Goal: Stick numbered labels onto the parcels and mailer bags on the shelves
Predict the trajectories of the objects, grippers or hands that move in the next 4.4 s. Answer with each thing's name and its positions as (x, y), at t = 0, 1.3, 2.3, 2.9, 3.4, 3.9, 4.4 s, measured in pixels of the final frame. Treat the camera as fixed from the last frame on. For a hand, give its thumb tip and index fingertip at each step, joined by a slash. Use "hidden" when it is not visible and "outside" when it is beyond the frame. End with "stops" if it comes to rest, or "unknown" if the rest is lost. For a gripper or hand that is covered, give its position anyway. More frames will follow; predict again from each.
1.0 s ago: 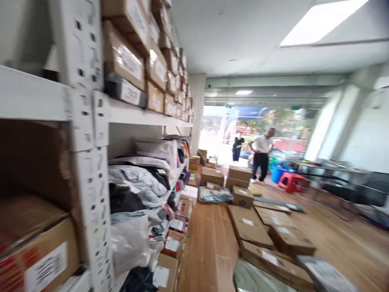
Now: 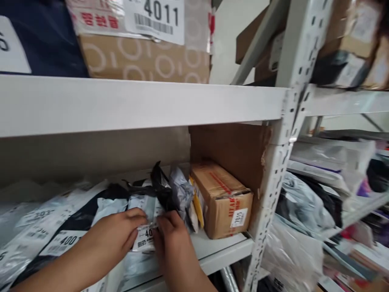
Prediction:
black mailer bag with white shipping label: (155, 193) (155, 193) (155, 193) (155, 193) (155, 193) (142, 207) (143, 212)
translucent grey mailer bag: (145, 219) (145, 219) (146, 229) (147, 237) (147, 237) (147, 237) hidden
white number label 4005: hidden hidden hidden hidden hidden (140, 236) (136, 251)
white number label 4004: (145, 238) (154, 241) hidden hidden (199, 236) (167, 174) (170, 197)
strip of number labels: hidden outside hidden hidden (101, 282) hidden hidden
right hand: (159, 230)/(152, 222) (147, 260)/(161, 212) (157, 265)/(158, 220) (142, 288)/(143, 257) (206, 233)/(204, 232) (159, 222)/(169, 187) (158, 242)/(171, 207)

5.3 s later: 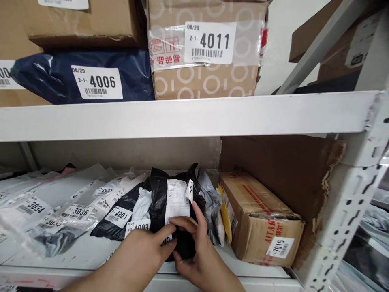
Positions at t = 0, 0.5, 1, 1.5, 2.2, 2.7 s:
white number label 4005: (167, 239) (167, 241) (168, 244) (161, 249) (163, 251) (155, 254)
white number label 4004: (190, 191) (186, 192) (184, 197) (187, 199) (194, 201) (183, 208)
left hand: (155, 246)/(172, 240) (165, 243)/(166, 244) (166, 240)/(167, 242) (162, 241)/(167, 242) (159, 246)/(166, 243) (153, 245)/(162, 242)
right hand: (180, 253)/(193, 204) (180, 256)/(190, 205) (176, 262)/(186, 205) (189, 262)/(190, 213) (189, 264)/(196, 216) (184, 261)/(189, 217)

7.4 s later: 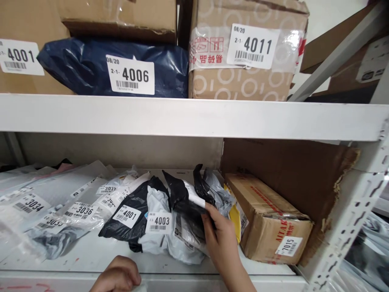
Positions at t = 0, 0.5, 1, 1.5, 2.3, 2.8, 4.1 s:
black mailer bag with white shipping label: (187, 203) (189, 198) (190, 203) (190, 203) (190, 203) (190, 203) (201, 188)
white number label 4005: hidden hidden hidden (203, 255) (200, 257) (205, 264) (253, 219)
right hand: (205, 213)/(195, 203) (208, 216)/(201, 202) (213, 257)/(210, 236) (207, 247)/(204, 254) (216, 258)/(209, 245) (209, 259)/(210, 261) (253, 220)/(250, 214)

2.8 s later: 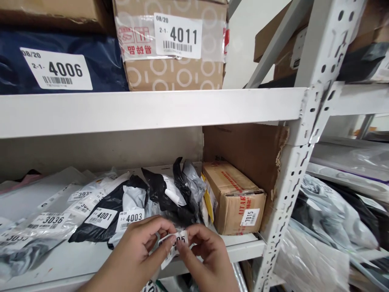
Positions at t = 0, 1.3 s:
black mailer bag with white shipping label: (168, 197) (178, 180)
white number label 4005: (175, 247) (219, 200)
right hand: (178, 242)/(181, 244) (217, 201)/(218, 196)

